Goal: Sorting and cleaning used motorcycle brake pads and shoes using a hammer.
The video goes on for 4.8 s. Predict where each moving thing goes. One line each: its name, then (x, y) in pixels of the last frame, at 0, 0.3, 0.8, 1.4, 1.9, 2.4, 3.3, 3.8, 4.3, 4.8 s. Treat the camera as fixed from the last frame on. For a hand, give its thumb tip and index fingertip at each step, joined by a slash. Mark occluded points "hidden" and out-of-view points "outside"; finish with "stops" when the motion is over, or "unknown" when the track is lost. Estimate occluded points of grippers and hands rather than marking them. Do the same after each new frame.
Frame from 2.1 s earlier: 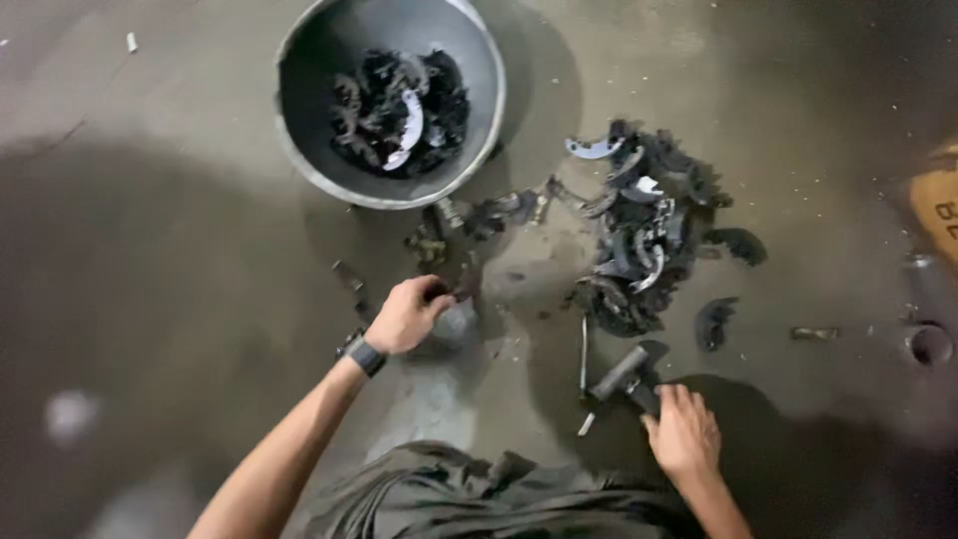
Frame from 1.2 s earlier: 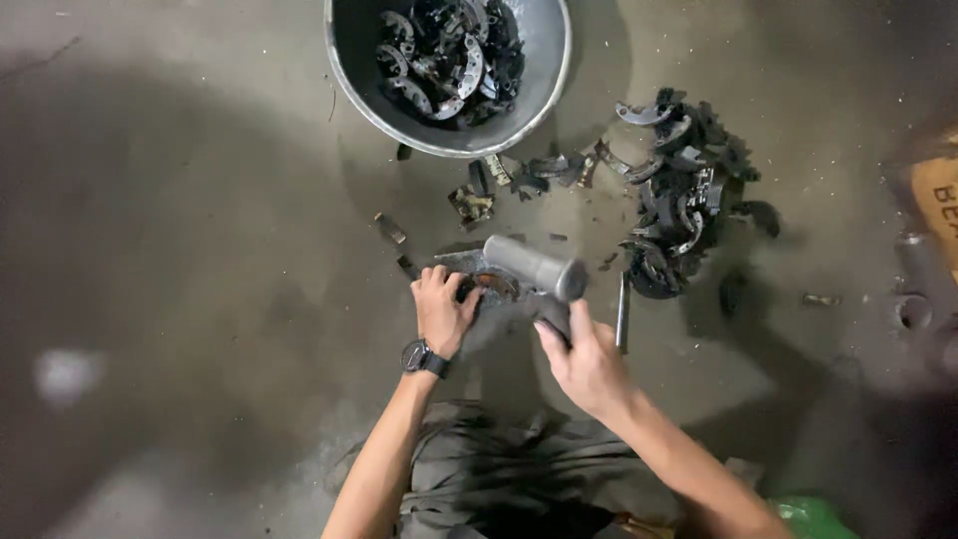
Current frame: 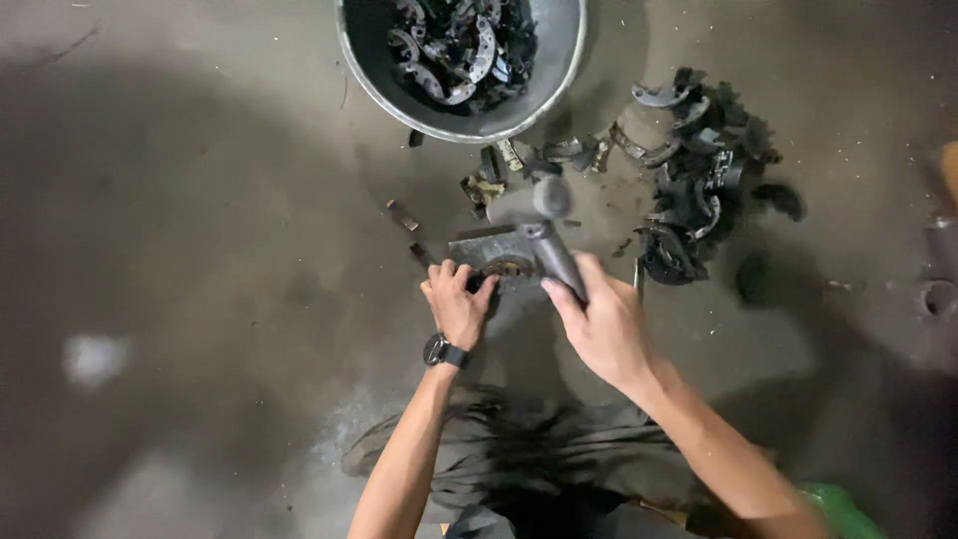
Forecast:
metal T-shaped hammer: (549, 246) (525, 268) (537, 264) (548, 244) (582, 247) (580, 269) (591, 230) (566, 237) (597, 281) (607, 312)
flat rectangular steel block: (494, 258) (494, 258) (494, 258) (494, 258) (494, 258) (494, 258) (494, 258) (494, 258) (513, 247) (512, 248)
left hand: (494, 279)/(472, 277) (495, 281)/(474, 276) (492, 274)/(470, 275) (490, 273)/(468, 270) (491, 274)/(470, 271) (505, 281)/(499, 265) (509, 281)/(499, 262) (510, 283)/(501, 263) (519, 294)/(486, 230) (486, 297)/(482, 219)
right hand: (549, 282)/(562, 263) (536, 302)/(553, 300) (541, 295)/(558, 290) (549, 285)/(565, 284) (578, 287)/(582, 291) (577, 303)/(588, 313) (579, 264)/(592, 257) (559, 268)/(576, 251) (595, 314)/(606, 321) (607, 345)/(624, 342)

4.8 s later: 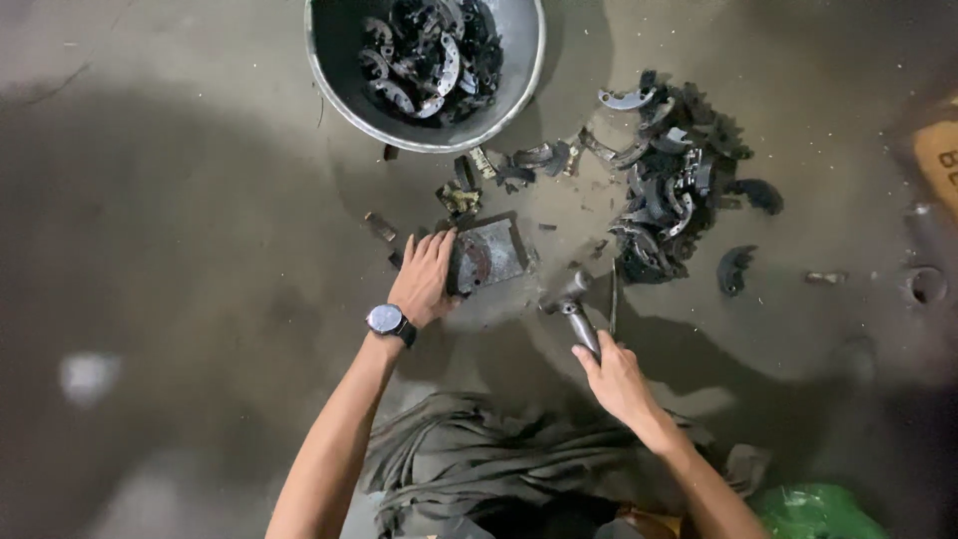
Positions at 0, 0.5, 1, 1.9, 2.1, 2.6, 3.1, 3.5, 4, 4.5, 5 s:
metal T-shaped hammer: (578, 316) (580, 332) (563, 307) (529, 260) (520, 237) (512, 227) (512, 214) (525, 245) (549, 263) (569, 306) (668, 304)
rusty curved brake shoe: (477, 260) (476, 260) (470, 253) (481, 262) (477, 260) (470, 257) (468, 255) (469, 255) (456, 263) (521, 243) (509, 245)
steel chisel rod: (614, 298) (614, 298) (614, 298) (614, 298) (614, 298) (614, 298) (614, 298) (614, 298) (614, 298) (614, 298) (588, 269)
flat rectangular steel block: (482, 256) (459, 248) stops
left hand: (457, 305)/(449, 228) (476, 297)/(467, 272) (457, 262)/(447, 243) (474, 273)/(456, 267) (466, 273)/(447, 268) (459, 272)/(440, 267) (458, 273)/(436, 274) (457, 271)/(435, 273) (443, 273)/(430, 262) (511, 243)/(509, 239) (586, 318)/(573, 301)
right hand: (578, 348)/(596, 345) (576, 365)/(593, 366) (564, 343)/(575, 346) (519, 282)/(535, 271) (526, 274)/(540, 275) (515, 273)/(529, 269) (518, 260)/(533, 256) (530, 281)/(533, 280) (549, 292)/(560, 302) (562, 338)/(574, 340) (648, 330)/(647, 343)

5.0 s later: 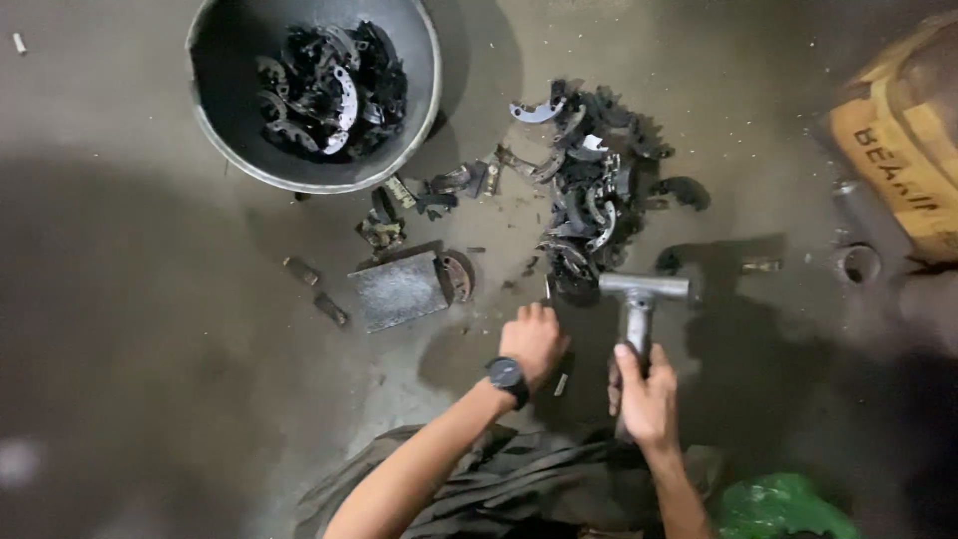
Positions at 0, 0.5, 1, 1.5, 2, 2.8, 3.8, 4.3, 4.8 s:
metal T-shaped hammer: (639, 319) (602, 336) (629, 352) (531, 330) (503, 316) (506, 320) (548, 283) (538, 278) (544, 289)
steel chisel rod: (548, 293) (555, 304) (535, 314) (434, 238) (464, 256) (478, 261) (495, 265) (483, 272) (483, 274)
left hand: (560, 338)/(545, 321) (557, 334)/(548, 320) (547, 347)/(547, 336) (443, 255)/(439, 238) (449, 263)/(457, 250) (465, 268)/(465, 259) (473, 272)/(482, 262) (471, 279)/(469, 273) (460, 284)/(476, 266)
right hand: (621, 349)/(622, 362) (590, 370)/(593, 378) (615, 379)/(618, 393) (529, 359)/(537, 354) (499, 346)/(509, 349) (500, 351)/(523, 335) (540, 322)/(565, 266) (537, 326)/(550, 264) (528, 336)/(551, 278)

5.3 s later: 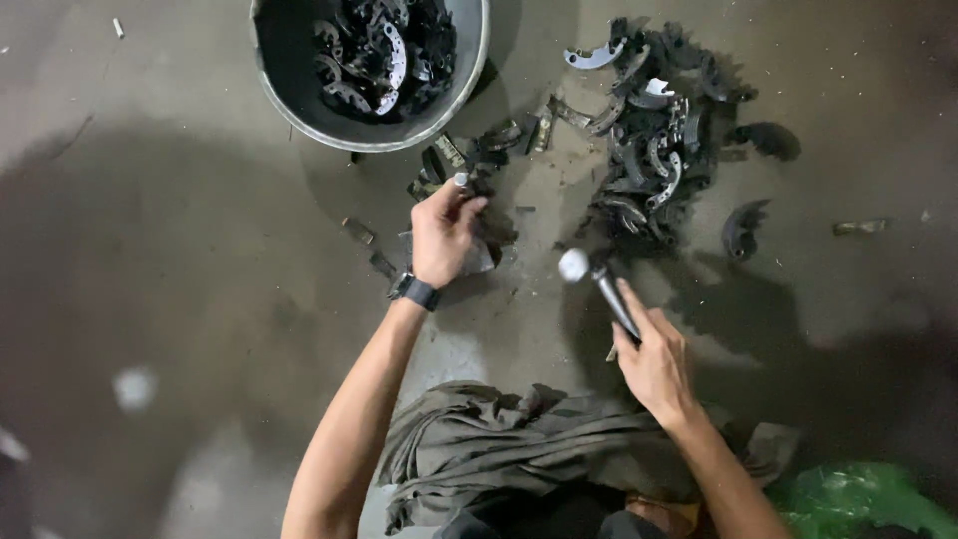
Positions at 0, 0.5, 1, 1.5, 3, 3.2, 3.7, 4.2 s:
rusty curved brake shoe: (491, 249) (484, 241) (487, 235) (486, 231) (512, 247) stops
steel chisel rod: (461, 189) (409, 202) (412, 207) (442, 209) (525, 212) stops
left hand: (480, 201)/(473, 191) (438, 210)/(433, 204) (438, 211)/(431, 201) (459, 217)/(457, 207) (518, 227)/(525, 213) stops
right hand: (616, 326)/(627, 276) (501, 248)/(498, 219) (526, 238)/(505, 224) (517, 240)/(524, 230) (604, 299)/(603, 298) (593, 292)/(600, 277) (587, 290)/(587, 276) (583, 292)/(586, 279)

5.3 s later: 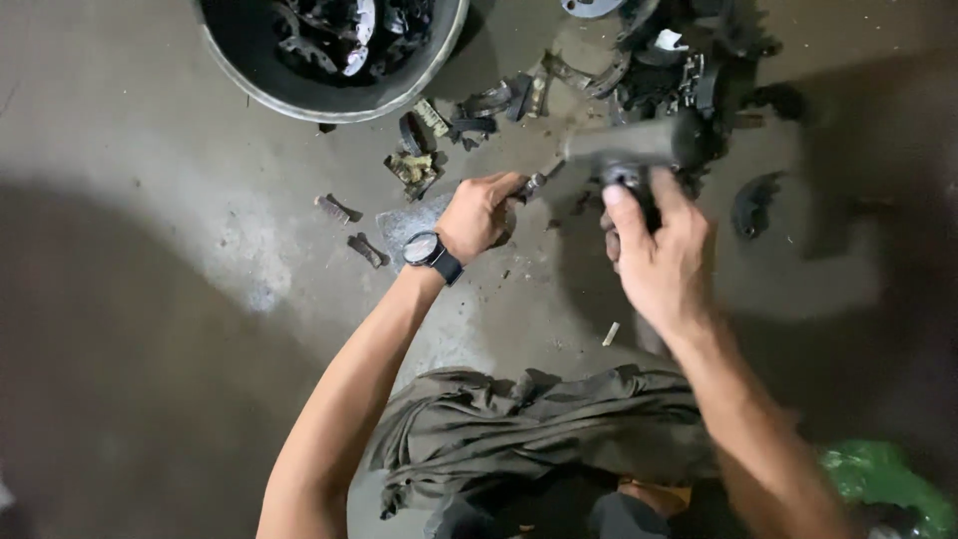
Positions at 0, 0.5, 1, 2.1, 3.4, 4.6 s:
metal T-shaped hammer: (632, 180) (581, 208) (587, 230) (579, 256) (585, 235) (581, 276)
steel chisel rod: (528, 187) (516, 196) (486, 181) (503, 202) (503, 196) (510, 226)
left hand: (506, 205)/(524, 186) (501, 204)/(522, 188) (492, 201)/(499, 190) (495, 217)/(498, 206) (496, 217)/(506, 206) (494, 240)/(509, 225)
right hand: (600, 205)/(595, 188) (565, 216)/(571, 200) (572, 244)/(567, 231) (565, 271)/(565, 258) (570, 248)/(569, 234) (565, 283)/(563, 270)

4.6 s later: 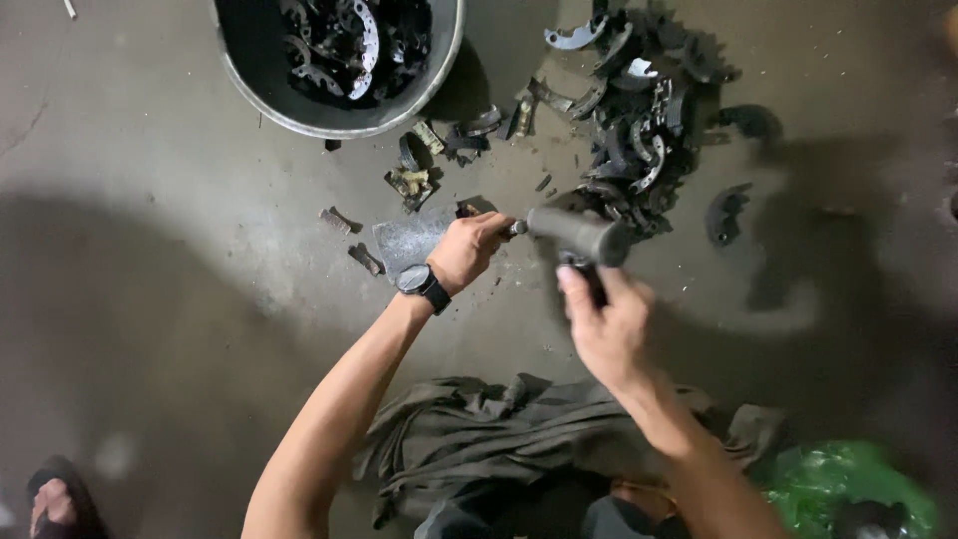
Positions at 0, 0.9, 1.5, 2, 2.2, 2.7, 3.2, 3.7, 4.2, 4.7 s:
metal T-shaped hammer: (581, 266) (565, 287) (562, 290) (560, 290) (563, 267) (553, 235) (552, 237) (524, 214) (544, 218) (543, 220)
steel chisel rod: (513, 228) (452, 177) (484, 189) (486, 190) (490, 190) (480, 188) (487, 190) stops
left hand: (498, 240)/(512, 226) (460, 194)/(458, 185) (478, 208)/(480, 193) (481, 208)/(484, 192) stops
right hand: (566, 272)/(564, 261) (558, 299)/(561, 296) (551, 304)/(555, 303) (550, 303)/(554, 302) (551, 286)/(548, 270) (536, 244)/(539, 222) (541, 249)/(543, 232) (513, 221)/(517, 199) (529, 227)/(529, 201) (527, 230)/(528, 206)

